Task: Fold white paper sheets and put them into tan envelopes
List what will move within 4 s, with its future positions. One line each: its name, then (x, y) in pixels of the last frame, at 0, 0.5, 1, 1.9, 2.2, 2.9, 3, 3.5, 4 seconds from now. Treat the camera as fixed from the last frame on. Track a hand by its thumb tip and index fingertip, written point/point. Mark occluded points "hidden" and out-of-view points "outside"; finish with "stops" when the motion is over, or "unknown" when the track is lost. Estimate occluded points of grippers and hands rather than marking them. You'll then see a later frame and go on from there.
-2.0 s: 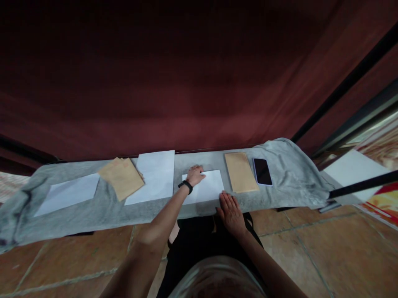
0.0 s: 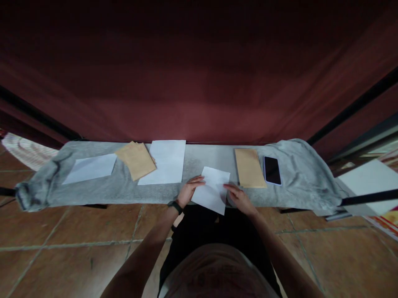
folded white paper sheet: (211, 190) (209, 186) (208, 184) (201, 178) (203, 179) stops
left hand: (200, 187)/(206, 186) (196, 173)/(198, 173) (195, 182)/(199, 174) (211, 190)/(206, 177) (212, 195)/(210, 182) (209, 191)/(212, 182) (209, 191)/(210, 181) (201, 184)/(197, 174) (203, 180)/(201, 169)
right hand: (230, 193)/(221, 187) (210, 185)/(209, 175) (213, 177)/(214, 169) (211, 173)/(211, 165) (221, 171)/(221, 168) (213, 180)/(211, 174) (207, 181)/(206, 175) (215, 175)/(218, 166) (210, 178)/(211, 169)

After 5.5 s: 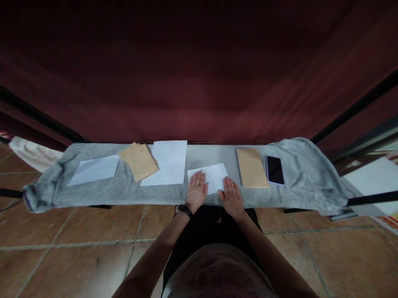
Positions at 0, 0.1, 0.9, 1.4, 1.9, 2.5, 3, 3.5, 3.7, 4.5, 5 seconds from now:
left hand: (206, 185)/(204, 175) (208, 180)/(207, 171) (202, 174)/(201, 175) (203, 180)/(203, 180) unknown
right hand: (220, 192)/(224, 179) (220, 192)/(225, 179) (225, 195)/(224, 182) (229, 196)/(220, 184) (230, 197)/(220, 187) (225, 181)/(226, 177) (224, 180)/(228, 173) (212, 179)/(210, 171) (215, 179)/(215, 170) (218, 196)/(217, 185) (220, 196)/(217, 186)

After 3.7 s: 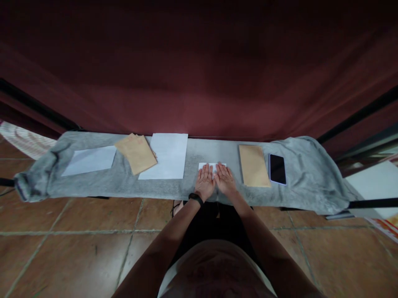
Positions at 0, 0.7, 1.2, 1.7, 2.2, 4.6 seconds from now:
left hand: (214, 178)/(211, 167) (218, 180)/(219, 170) (225, 173)/(228, 165) (218, 178)/(221, 168) (208, 179)/(206, 168) (200, 178)/(200, 165)
right hand: (216, 175)/(216, 166) (218, 193)/(218, 182) (220, 193)/(218, 183) (220, 192)/(219, 182) (219, 183)/(219, 173) (230, 181)/(232, 173)

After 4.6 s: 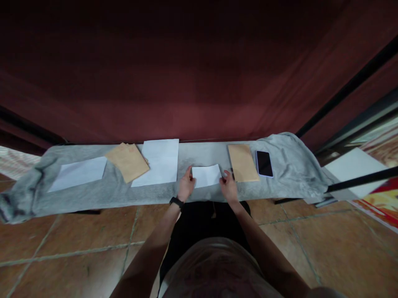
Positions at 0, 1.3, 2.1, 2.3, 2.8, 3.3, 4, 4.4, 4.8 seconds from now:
left hand: (193, 180)/(192, 167) (204, 181)/(201, 170) (213, 181)/(212, 171) (208, 180)/(206, 170) (204, 181)/(204, 170) (206, 182)/(203, 171) (197, 188)/(195, 176) (202, 195)/(200, 183) (211, 190)/(211, 179)
right hand: (221, 179)/(223, 172) (209, 180)/(210, 170) (216, 180)/(216, 170) (215, 180)/(217, 170) (206, 179)/(205, 171) (211, 180)/(212, 169) (214, 185)/(214, 174) (212, 194)/(213, 182) (216, 194)/(217, 182)

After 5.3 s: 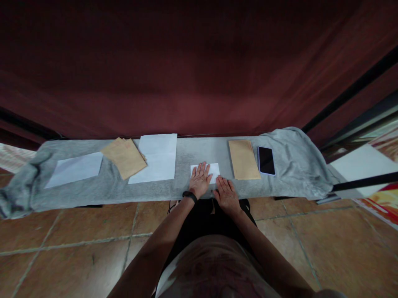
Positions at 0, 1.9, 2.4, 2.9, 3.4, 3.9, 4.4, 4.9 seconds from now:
left hand: (211, 176)/(210, 166) (197, 175)/(192, 161) (201, 175)/(203, 166) (216, 178)/(215, 167) (210, 183)/(212, 172) (211, 183)/(212, 172) (203, 184)/(199, 172) (208, 183)/(205, 172)
right hand: (215, 192)/(216, 179) (219, 179)/(220, 174) (218, 186)/(216, 177) (218, 190)/(217, 179) (212, 178)/(213, 168) (215, 176)/(216, 165) (219, 179)/(220, 168) (220, 180)/(221, 169)

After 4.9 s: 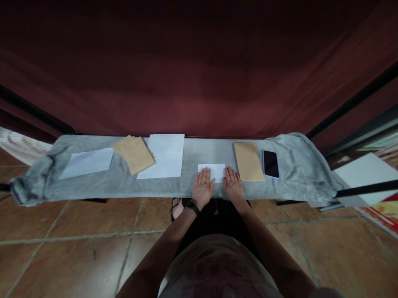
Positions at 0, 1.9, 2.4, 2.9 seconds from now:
tan envelope: (134, 156) hidden (189, 175) (195, 177)
right hand: (225, 180)/(226, 169) (210, 178)/(212, 168) (215, 174)/(210, 172) (211, 179)/(208, 179)

